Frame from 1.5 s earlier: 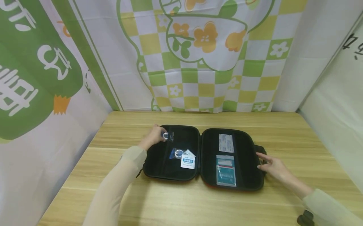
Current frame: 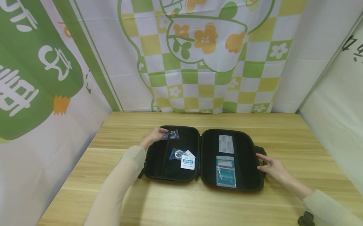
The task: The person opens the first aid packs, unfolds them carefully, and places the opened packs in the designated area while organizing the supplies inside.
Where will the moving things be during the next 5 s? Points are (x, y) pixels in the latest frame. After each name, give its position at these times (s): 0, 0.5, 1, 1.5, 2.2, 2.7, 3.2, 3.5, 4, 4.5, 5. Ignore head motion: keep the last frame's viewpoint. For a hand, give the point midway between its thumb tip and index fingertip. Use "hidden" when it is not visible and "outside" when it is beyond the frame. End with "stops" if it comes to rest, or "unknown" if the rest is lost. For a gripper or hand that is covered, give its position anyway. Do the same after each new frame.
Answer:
tape roll in blue wrapper: (172, 134) (174, 135) (174, 135) (174, 138) (179, 138) stops
left hand: (169, 134) (169, 135) (169, 135) (170, 137) (173, 137) (171, 136) (173, 135) (176, 140) (178, 151) (179, 155) (179, 155)

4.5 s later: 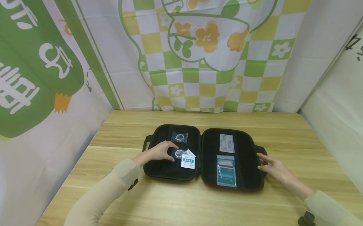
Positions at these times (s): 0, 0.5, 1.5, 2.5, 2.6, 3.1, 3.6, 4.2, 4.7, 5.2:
tape roll in blue wrapper: (179, 154) (178, 154) (175, 152) (168, 149) (166, 148) (158, 145) (157, 144) (161, 145) (163, 145) (166, 146)
left hand: (179, 154) (179, 154) (175, 152) (167, 148) (166, 148) (159, 144) (157, 144) (161, 144) (163, 145) (166, 145)

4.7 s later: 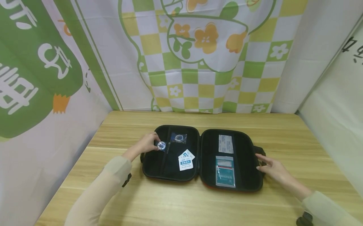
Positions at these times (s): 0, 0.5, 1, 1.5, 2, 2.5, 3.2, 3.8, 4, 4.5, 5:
tape roll in blue wrapper: (162, 146) (165, 147) (170, 147) (172, 146) stops
left hand: (162, 145) (165, 146) (168, 146) (170, 145) (171, 143) (170, 144) (171, 144) (169, 142) (168, 139) (173, 143) (180, 152)

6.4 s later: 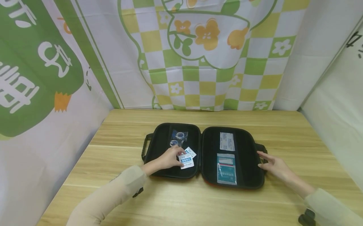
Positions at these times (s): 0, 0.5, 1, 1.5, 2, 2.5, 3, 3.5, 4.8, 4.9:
white and blue wipe packet: (187, 161) (187, 161) (186, 160) (182, 158) (172, 152) (162, 147) (157, 146) (157, 148) (161, 153) (162, 154)
left hand: (187, 160) (186, 157) (185, 155) (182, 152) (173, 145) (164, 141) (159, 140) (159, 141) (162, 147) (163, 148)

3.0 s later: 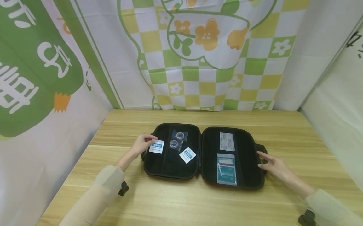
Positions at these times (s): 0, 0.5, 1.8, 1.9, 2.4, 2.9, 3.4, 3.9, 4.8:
white and blue wipe packet: (157, 146) (157, 148) (161, 154) (162, 154) (167, 156) (171, 155) (172, 156) stops
left hand: (159, 140) (159, 141) (162, 147) (162, 148) (166, 149) (169, 149) (170, 149) (172, 149) (168, 142)

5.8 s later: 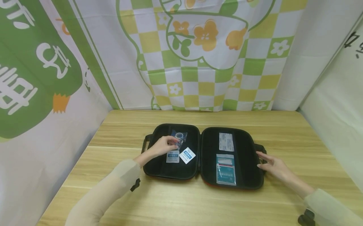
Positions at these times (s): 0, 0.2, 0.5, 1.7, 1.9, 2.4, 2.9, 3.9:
white and blue wipe packet: (187, 155) (187, 155) (187, 155) (188, 155) (188, 155) (187, 155) (185, 155) (178, 152)
left hand: (181, 144) (185, 146) (187, 147) (191, 152) (191, 152) (190, 151) (187, 149) (178, 147)

